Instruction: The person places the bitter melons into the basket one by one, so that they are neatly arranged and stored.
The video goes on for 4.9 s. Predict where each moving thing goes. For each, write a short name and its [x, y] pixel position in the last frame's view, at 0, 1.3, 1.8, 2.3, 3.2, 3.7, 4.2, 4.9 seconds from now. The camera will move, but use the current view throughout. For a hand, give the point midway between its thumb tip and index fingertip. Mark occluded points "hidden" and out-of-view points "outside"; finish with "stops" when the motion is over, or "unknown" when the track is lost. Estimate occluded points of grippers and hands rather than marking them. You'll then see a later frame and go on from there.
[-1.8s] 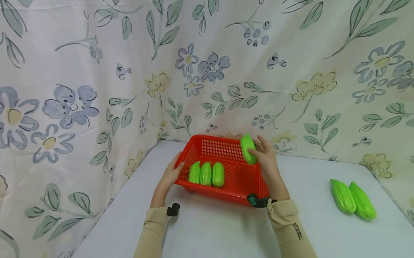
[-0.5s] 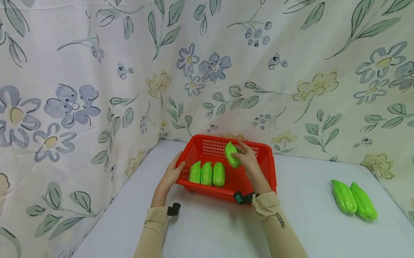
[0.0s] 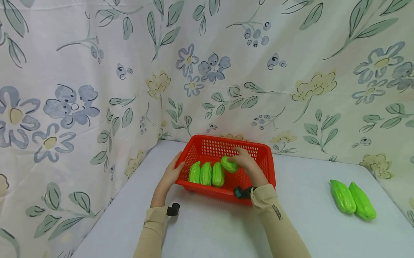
green bitter melon: [229, 164] [230, 178] stops
right hand: [230, 154] [230, 162] [233, 157] [236, 154] [255, 149] [271, 149] [287, 153] [310, 160]

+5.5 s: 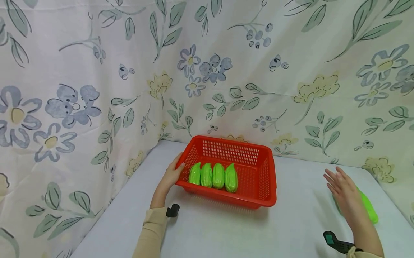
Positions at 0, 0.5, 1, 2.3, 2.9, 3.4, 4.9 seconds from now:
green bitter melon: [344, 200] [344, 200] [344, 200] [337, 198] [336, 198] hidden [320, 184]

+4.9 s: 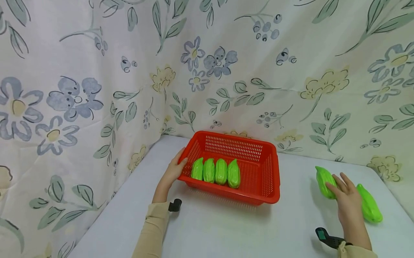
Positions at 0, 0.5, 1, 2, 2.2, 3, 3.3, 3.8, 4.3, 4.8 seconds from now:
green bitter melon: [326, 183] [317, 175] [308, 168] [278, 156] [271, 155] [253, 154] [250, 155] [246, 159] [245, 164] [247, 177]
right hand: [337, 176] [328, 168] [318, 162] [286, 149] [279, 148] [258, 146] [253, 146] [246, 150] [244, 156] [243, 161]

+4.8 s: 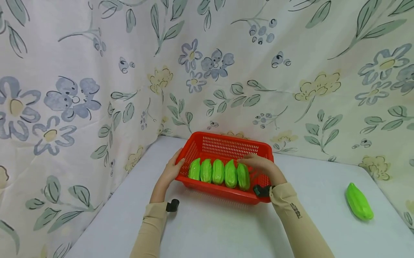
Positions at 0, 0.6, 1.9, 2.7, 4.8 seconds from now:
right hand: [240, 161] [242, 160] [262, 152] [286, 155] [362, 174]

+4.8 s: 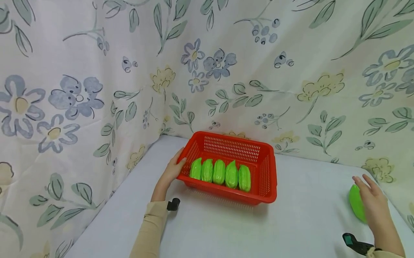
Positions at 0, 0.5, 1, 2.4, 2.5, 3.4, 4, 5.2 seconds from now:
green bitter melon: [357, 204] [357, 204] [363, 205] [315, 171] [310, 170] [286, 160] [274, 158] [259, 160]
right hand: [365, 176] [380, 190] [380, 198] [324, 168] [319, 165] [292, 155] [279, 153] [263, 156]

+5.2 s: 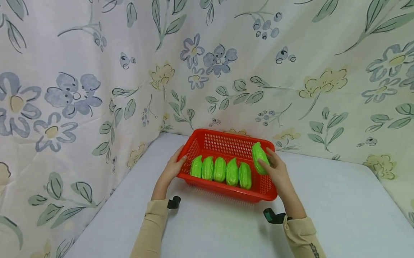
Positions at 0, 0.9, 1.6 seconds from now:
green bitter melon: [260, 158] [256, 165] [258, 174]

